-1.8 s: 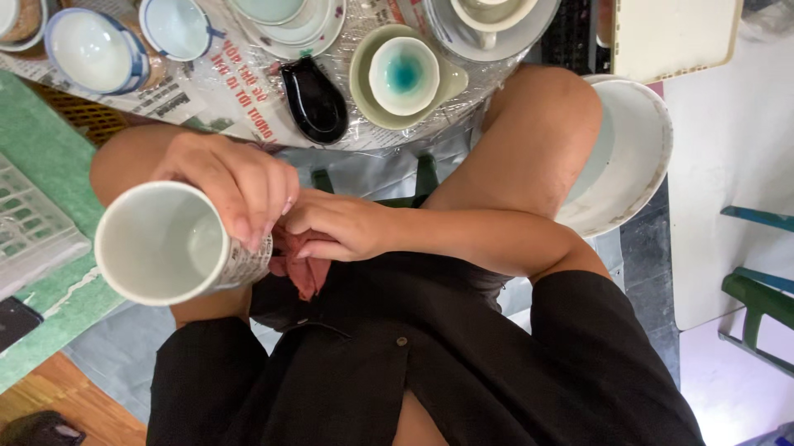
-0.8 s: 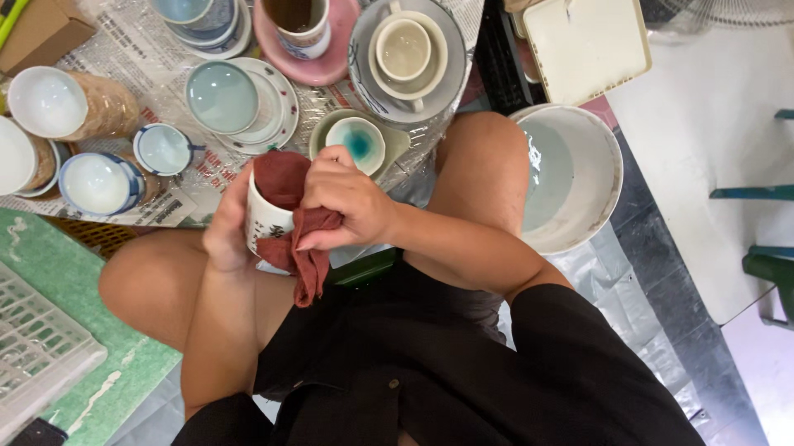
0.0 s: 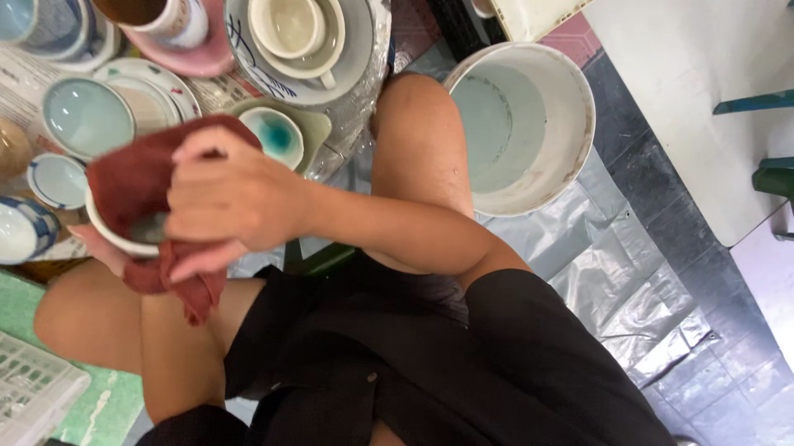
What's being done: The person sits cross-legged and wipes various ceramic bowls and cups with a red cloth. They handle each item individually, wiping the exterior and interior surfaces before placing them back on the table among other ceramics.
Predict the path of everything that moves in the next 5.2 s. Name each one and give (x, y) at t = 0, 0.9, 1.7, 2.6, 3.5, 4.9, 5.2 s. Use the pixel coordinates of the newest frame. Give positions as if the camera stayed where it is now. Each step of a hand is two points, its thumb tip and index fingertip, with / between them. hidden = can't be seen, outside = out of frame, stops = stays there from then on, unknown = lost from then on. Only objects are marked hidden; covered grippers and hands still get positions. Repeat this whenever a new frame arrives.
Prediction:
white cup with black calligraphy: (134, 217) (244, 192) (213, 172) (189, 181) (252, 163) (245, 216) (265, 178)
red cloth: (155, 198) (247, 179) (254, 221) (273, 208) (282, 193) (301, 280) (335, 216)
left hand: (148, 273)/(83, 191) (187, 172)/(253, 156) (270, 196)/(158, 173) (187, 247)/(149, 148) (197, 165)/(243, 128) (296, 222)/(185, 173) (300, 219)/(206, 156)
right hand: (177, 275)/(184, 230) (277, 228)/(258, 182) (235, 188)/(240, 187) (253, 181)/(251, 192) (273, 162)/(269, 174) (352, 237)/(281, 205) (353, 177)/(316, 101)

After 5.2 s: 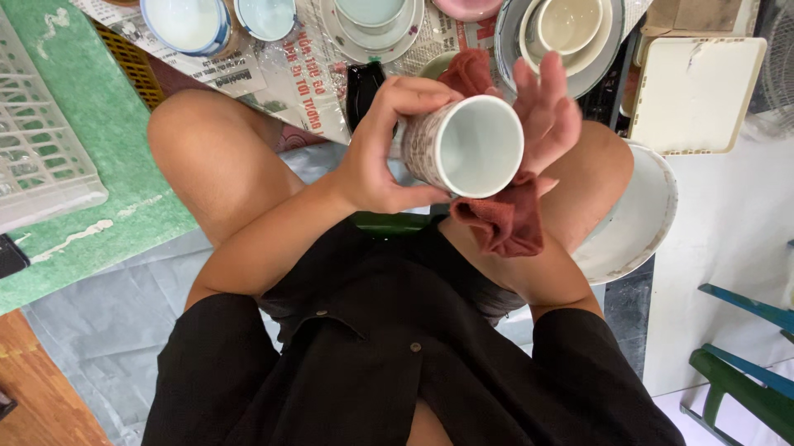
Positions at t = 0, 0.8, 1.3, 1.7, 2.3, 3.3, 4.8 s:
white cup with black calligraphy: (462, 146) (408, 125) (393, 127) (392, 98) (421, 150) (410, 121) (391, 168)
red cloth: (499, 213) (457, 137) (441, 135) (442, 107) (476, 147) (450, 133) (441, 153)
left hand: (450, 195)/(440, 98) (448, 173)/(430, 76) (406, 194)/(410, 71) (384, 86)/(409, 56) (429, 208)/(392, 114) (410, 155)/(388, 72) (415, 199)/(392, 126)
right hand: (541, 191)/(564, 114) (445, 150)/(440, 63) (424, 184)/(441, 80) (406, 191)/(435, 131) (446, 152)/(461, 83) (446, 169)/(469, 109) (391, 210)/(413, 105)

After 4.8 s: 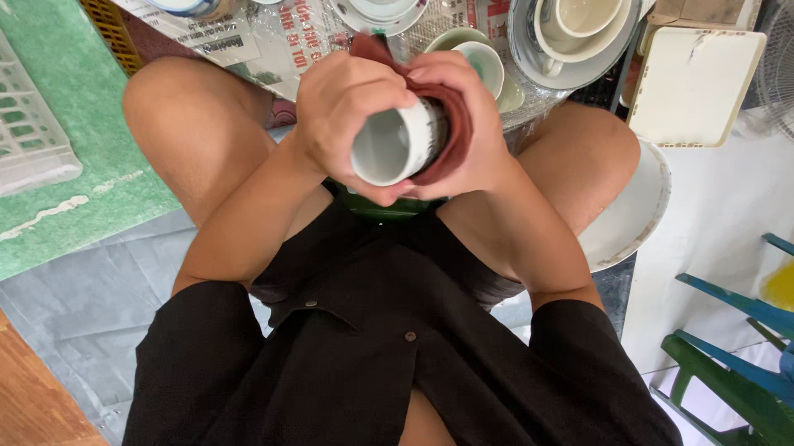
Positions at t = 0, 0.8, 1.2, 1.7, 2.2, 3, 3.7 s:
white cup with black calligraphy: (397, 141) (386, 79) (412, 76) (375, 77) (321, 59) (260, 40) (263, 36)
red cloth: (449, 126) (433, 99) (458, 79) (444, 89) (432, 76) (484, 52) (488, 55)
left hand: (420, 175)/(401, 94) (363, 41)/(410, 32) (391, 86)/(381, 32) (387, 109)/(349, 12) unknown
right hand: (394, 186)/(422, 73) (386, 158)/(433, 76) (436, 125)/(477, 35) (475, 56)/(429, 55) (518, 45)/(456, 20) (571, 49)/(504, 9) (577, 51)/(508, 12)

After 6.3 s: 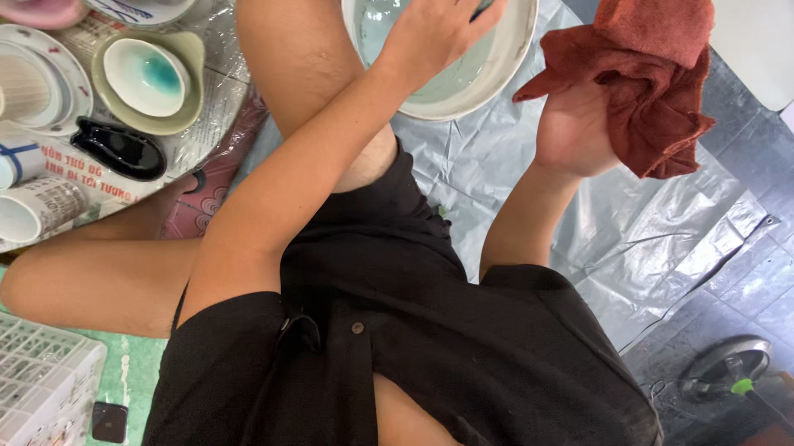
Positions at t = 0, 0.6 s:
red cloth: (639, 81) (346, 61)
small pale blue-green bowl: (481, 9) (326, 90)
left hand: (457, 17)/outside (348, 134)/(293, 15)
right hand: (680, 114)/(667, 33) (377, 138)/(335, 69)

